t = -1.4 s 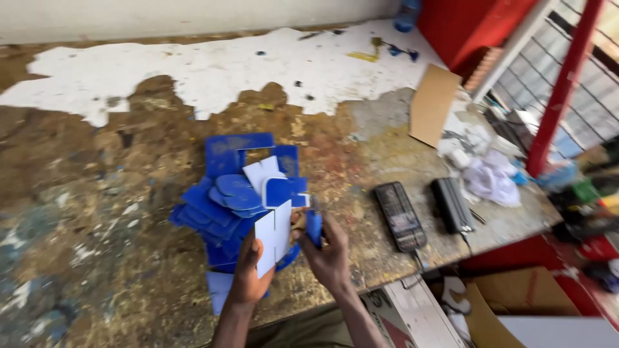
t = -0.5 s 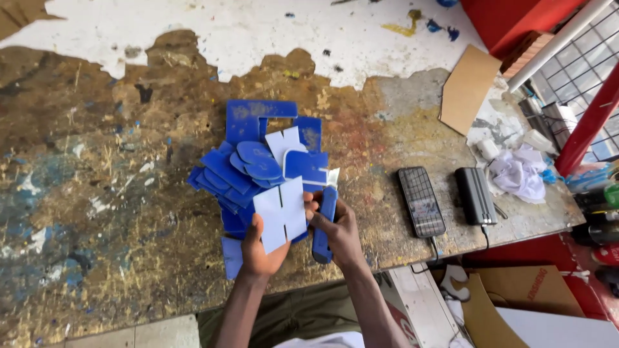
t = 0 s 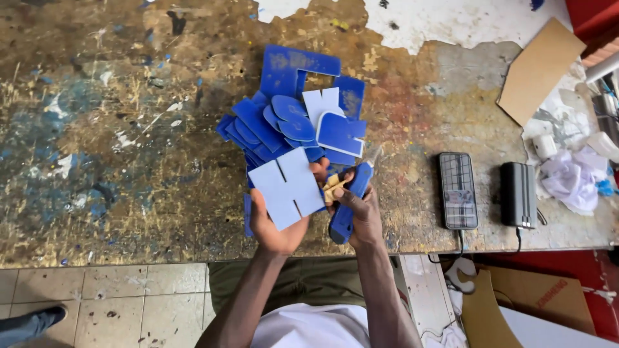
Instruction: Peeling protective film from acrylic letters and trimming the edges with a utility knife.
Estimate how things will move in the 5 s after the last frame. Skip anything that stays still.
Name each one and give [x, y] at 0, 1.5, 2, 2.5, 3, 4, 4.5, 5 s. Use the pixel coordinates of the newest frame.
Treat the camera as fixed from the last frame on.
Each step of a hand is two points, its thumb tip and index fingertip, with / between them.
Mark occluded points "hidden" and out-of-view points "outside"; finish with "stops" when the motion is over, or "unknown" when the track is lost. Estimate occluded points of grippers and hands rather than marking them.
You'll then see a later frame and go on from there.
blue acrylic letter H: [287, 189] [286, 185] [301, 182] [293, 176] [290, 171] [284, 169] [288, 171] [290, 169]
blue utility knife: [352, 198] [442, 165] [347, 210] [339, 217] [335, 223] [336, 230] [341, 231] [341, 228]
crumpled brown backing paper: [333, 188] [406, 84] [408, 41] outside outside hidden hidden hidden
left hand: [258, 191]/[282, 150] [247, 190]/[293, 145] [303, 176]/[292, 162] [314, 186]/[295, 166] [326, 187]/[313, 175] [320, 185]/[303, 170] [324, 187]/[308, 172] [326, 185]/[308, 169]
right hand: [335, 190]/[344, 181] [439, 141]/[458, 126] [352, 185]/[337, 185] [338, 187]/[332, 187] [337, 191]/[329, 191] [334, 194]/[324, 187] stops

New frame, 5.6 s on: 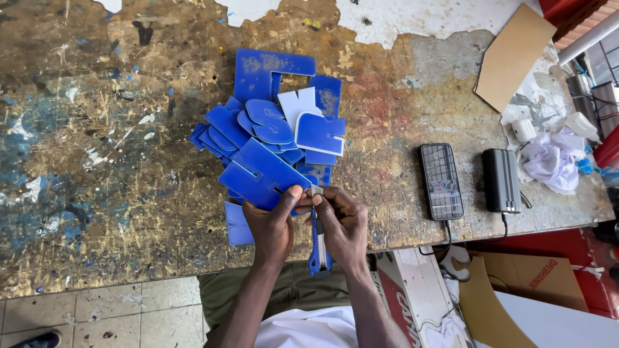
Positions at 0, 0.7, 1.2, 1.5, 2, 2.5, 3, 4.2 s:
blue acrylic letter H: [265, 177] [264, 178] [264, 177] [264, 177] [267, 174] [274, 181] [272, 189] [256, 170]
blue utility knife: [319, 233] [319, 232] [320, 231] [321, 232] [324, 229] [334, 235] hidden [338, 198]
left hand: [301, 189]/[280, 174] [302, 192]/[280, 177] [301, 187]/[280, 174] [303, 190]/[288, 180] [300, 189]/[289, 183] [305, 193]/[291, 179] [310, 205]/[281, 181] [282, 182]/[260, 164]
right hand: [312, 195]/[303, 190] [315, 197]/[306, 191] [317, 195]/[308, 189] [316, 196]/[307, 190] [317, 195]/[307, 193] [322, 187]/[314, 202] [318, 192]/[312, 213] [320, 185]/[313, 194]

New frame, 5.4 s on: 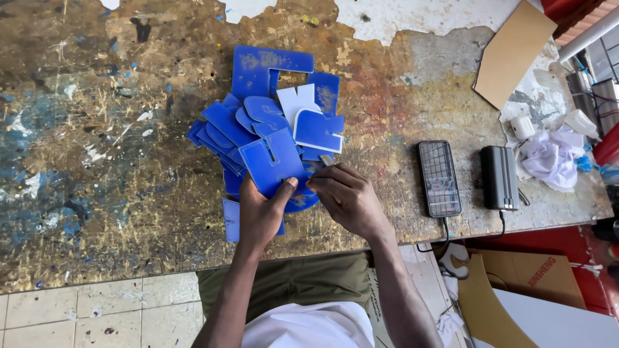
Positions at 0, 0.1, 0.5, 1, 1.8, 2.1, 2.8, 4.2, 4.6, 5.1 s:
blue acrylic letter H: [274, 164] [274, 166] [281, 169] [285, 169] [276, 173] [274, 173] [271, 164] [283, 180] [271, 184] [270, 182]
left hand: [290, 175]/[281, 163] [291, 178]/[280, 162] [297, 187]/[285, 165] [298, 187]/[281, 155] [299, 187]/[286, 170] [300, 188]/[288, 175] [294, 173]/[275, 155] [304, 185]/[301, 164] [245, 193]/[300, 165] [234, 196]/[301, 166]
right hand: [315, 184]/[307, 187] [312, 185]/[306, 189] [315, 189]/[311, 193] [315, 189]/[312, 194] [306, 180]/[311, 177] [310, 182]/[310, 184] [318, 183]/[320, 173] [321, 186]/[321, 186] [310, 201]/[309, 199] [296, 208]/[297, 204]

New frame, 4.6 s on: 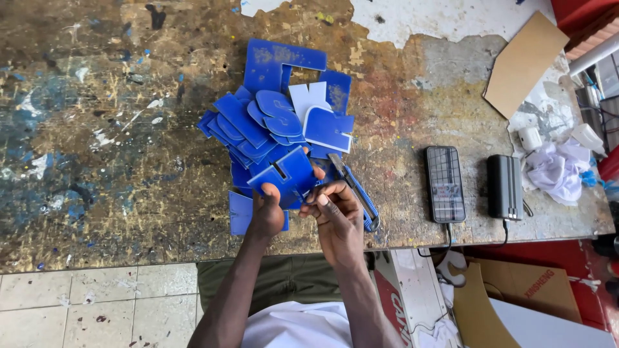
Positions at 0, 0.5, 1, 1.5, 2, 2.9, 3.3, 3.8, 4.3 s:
blue acrylic letter H: [286, 177] [284, 176] [290, 175] [282, 167] [276, 168] [289, 179] [296, 176] [283, 167] [291, 171]
left hand: [262, 184]/[315, 160] [250, 187]/[315, 161] [280, 208]/[307, 151] [270, 146]/[285, 136] [224, 166]/[299, 138] [245, 206]/[321, 168] [261, 162]/[310, 196] [247, 153]/[310, 139] [246, 159]/[316, 143]
right hand: [322, 197]/[321, 195] [308, 204]/[308, 199] [296, 187]/[295, 183] [299, 192]/[295, 195] [305, 198]/[305, 201] [311, 205]/[310, 204] [314, 193]/[311, 193] [322, 241]/[306, 240] [341, 195]/[352, 170]

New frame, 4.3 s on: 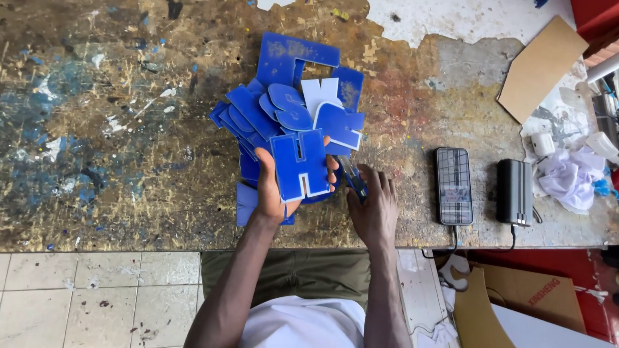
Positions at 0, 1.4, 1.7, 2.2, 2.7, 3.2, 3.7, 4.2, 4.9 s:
blue acrylic letter H: [300, 165] [355, 153] [355, 153] [350, 156] [358, 153] [350, 157] [358, 153] [390, 153] [347, 146]
blue utility knife: [356, 184] [361, 201] [363, 200] [360, 201] [362, 198] [361, 203] [366, 201] [383, 203] [357, 191]
pile of blue acrylic letters: [292, 108] [292, 108] [292, 108] [292, 108] [292, 108] [292, 108] [292, 108] [293, 110] [232, 50]
left hand: [255, 151]/[326, 138] [322, 190]/[323, 169] [323, 179]/[327, 172] [314, 178]/[319, 179] [309, 175]/[315, 182] [308, 176]/[320, 171] [311, 168]/[324, 167] [340, 194]/[356, 187] [298, 147]/[303, 144]
right hand: [348, 192]/[360, 167] [358, 177]/[378, 158] [359, 178]/[378, 160] [353, 181]/[372, 162] [358, 177]/[375, 162] [354, 181]/[367, 162] [361, 179]/[372, 160] [387, 177]/[401, 166] [350, 167]/[362, 153]

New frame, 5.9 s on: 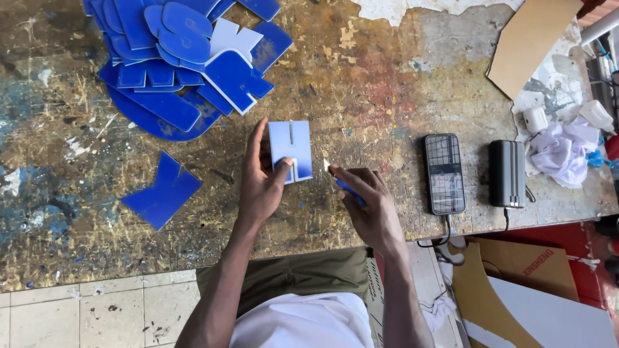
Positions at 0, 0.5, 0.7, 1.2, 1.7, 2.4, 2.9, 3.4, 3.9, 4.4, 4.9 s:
blue utility knife: [350, 189] [350, 194] [349, 192] [340, 204] [338, 209] [327, 193] [325, 193] [323, 190] [349, 196] stops
thin strip of blue film: hidden hidden hidden [307, 193] [299, 201] [274, 182] [268, 175] [245, 185] [223, 195] stops
left hand: [286, 159]/[259, 116] [295, 165]/[303, 146] [299, 172]/[307, 163] [305, 186]/[313, 182] [294, 193]/[303, 195] [282, 184]/[265, 181] [267, 178]/[270, 172] [217, 158]/[222, 152] [295, 171]/[303, 171] [298, 176]/[307, 171] [296, 178]/[310, 175]
right hand: [341, 193]/[331, 167] [334, 201]/[320, 186] [331, 198]/[316, 186] [330, 208]/[316, 192] [327, 211]/[309, 195] [321, 198]/[311, 180] [316, 195]/[307, 179] [317, 195]/[309, 180] [337, 199]/[322, 186] [334, 198]/[322, 186] [331, 195]/[321, 182]

